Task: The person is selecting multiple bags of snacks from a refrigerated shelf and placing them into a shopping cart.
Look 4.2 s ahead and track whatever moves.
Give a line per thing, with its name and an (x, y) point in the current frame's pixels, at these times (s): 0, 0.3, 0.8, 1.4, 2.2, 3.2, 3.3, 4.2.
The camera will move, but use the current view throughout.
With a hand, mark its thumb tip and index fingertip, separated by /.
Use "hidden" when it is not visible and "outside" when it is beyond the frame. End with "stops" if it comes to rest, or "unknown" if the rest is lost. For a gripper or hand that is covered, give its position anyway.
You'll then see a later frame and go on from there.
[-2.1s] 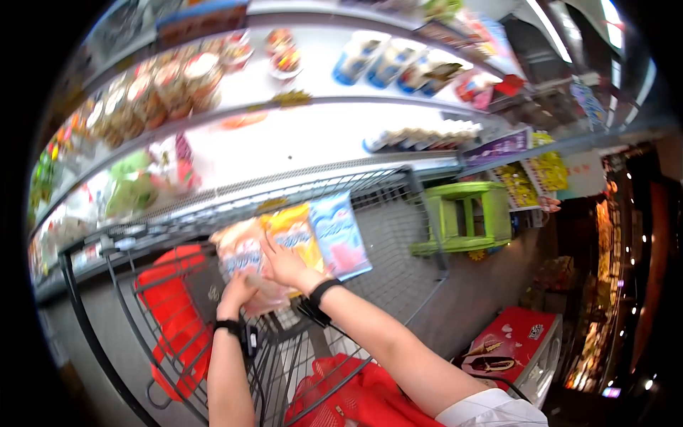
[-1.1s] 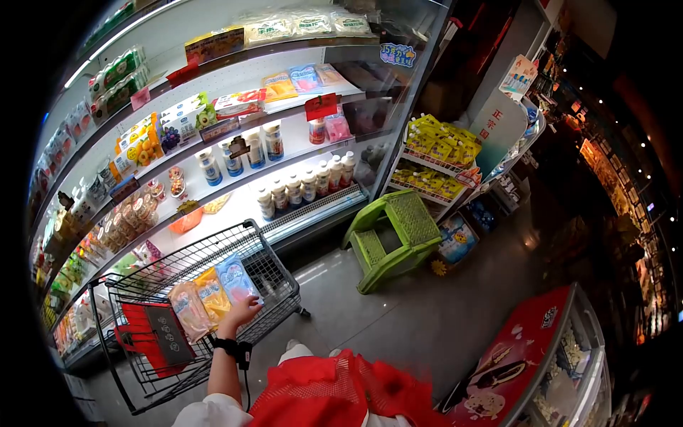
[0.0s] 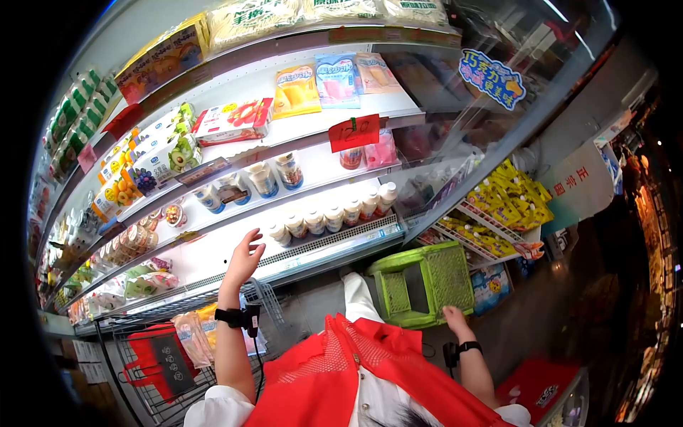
yellow snack bag: (296, 91) (296, 91) (297, 117) (312, 112) (332, 205) (379, 369) (342, 392) (242, 426)
left hand: (265, 244)/(260, 227) (251, 220)/(243, 206) (249, 241)/(241, 230) (280, 152)/(272, 142) (325, 212)/(325, 204) (361, 393)/(355, 380) (341, 413)/(335, 401) outside
right hand: (443, 305)/(443, 309) (413, 180)/(408, 179) (310, 97)/(312, 102) (322, 93)/(318, 98) (345, 203)/(345, 197) (432, 322)/(392, 319) (382, 356)/(347, 357) (242, 420)/(243, 417)

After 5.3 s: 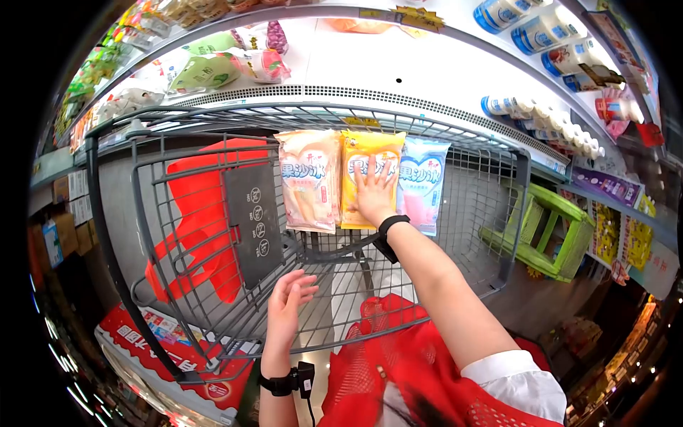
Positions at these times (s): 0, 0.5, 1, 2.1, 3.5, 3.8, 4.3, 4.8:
left hand: (296, 281)/(302, 269) (262, 307)/(268, 290) (265, 332)/(257, 313) (627, 271)/(624, 258) unknown
right hand: (352, 205)/(357, 163) (377, 193)/(389, 161) (498, 328)/(506, 320) (610, 314)/(609, 306) (661, 193)/(659, 188) (662, 186)/(660, 181) unknown

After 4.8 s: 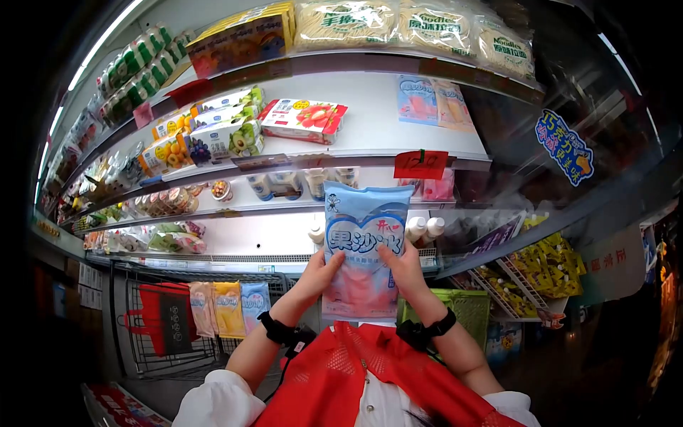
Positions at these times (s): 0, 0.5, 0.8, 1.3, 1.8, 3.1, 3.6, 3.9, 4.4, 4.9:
blue snack bag: (364, 252) (347, 352) (368, 406) outside outside (244, 319) (259, 307) stops
left hand: (342, 249)/(348, 245) (327, 354)/(335, 346) (357, 411)/(354, 394) outside outside (236, 331)/(239, 328) (252, 324)/(256, 315) (247, 320)/(250, 311) (179, 353)/(181, 346) (184, 379)/(185, 370)
right hand: (379, 244)/(380, 234) (373, 327)/(365, 319) (392, 379)/(384, 372) outside outside (249, 331)/(253, 328) (260, 320)/(257, 306) (260, 325)/(259, 308) (264, 380)/(267, 367) outside/(350, 426)

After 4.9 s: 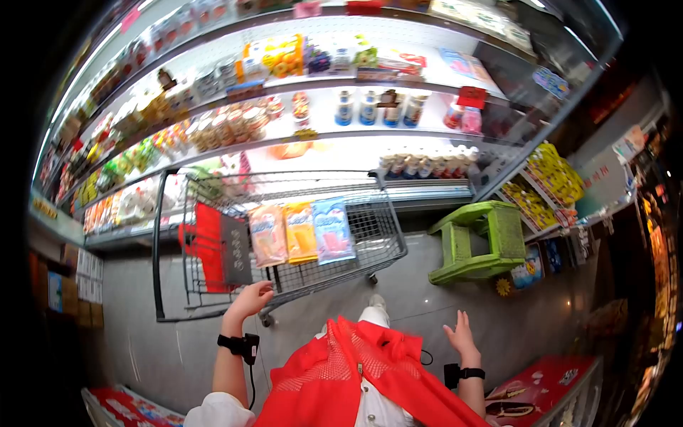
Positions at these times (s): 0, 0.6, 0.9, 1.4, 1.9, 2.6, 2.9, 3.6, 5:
peach snack bag: (481, 63) (481, 63) (481, 63) (481, 63) (481, 63) (490, 72) (494, 76) (460, 107) (477, 254)
left hand: (272, 293)/(270, 284) (469, 209)/(465, 199) (432, 188)/(426, 180) (440, 115)/(436, 112) (474, 73)/(471, 67) (468, 68)/(463, 67) (483, 66)/(483, 70) (455, 109)/(449, 108) (474, 266)/(466, 257)
right hand: (445, 325)/(460, 309) (537, 297)/(546, 289) (530, 253)/(533, 244) (504, 181)/(505, 175) (499, 86)/(498, 85) (504, 84)/(503, 83) (507, 86)/(497, 88) (468, 116)/(464, 107) (486, 245)/(475, 240)

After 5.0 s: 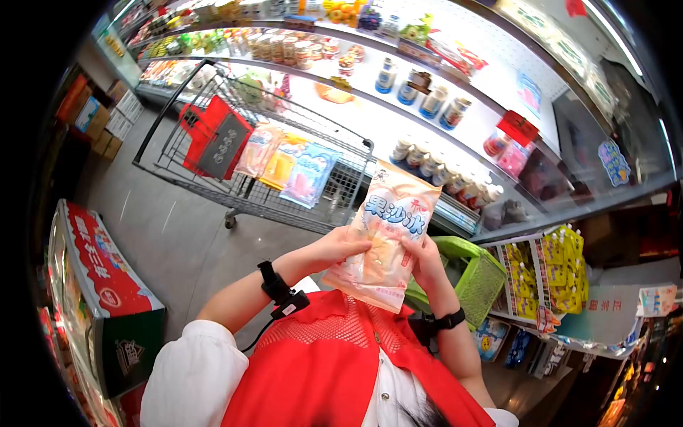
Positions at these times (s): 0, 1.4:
peach snack bag: (384, 235) (261, 150)
left hand: (370, 242)/(376, 233) (212, 155)/(213, 151)
right hand: (405, 236)/(402, 226) (260, 153)/(266, 150)

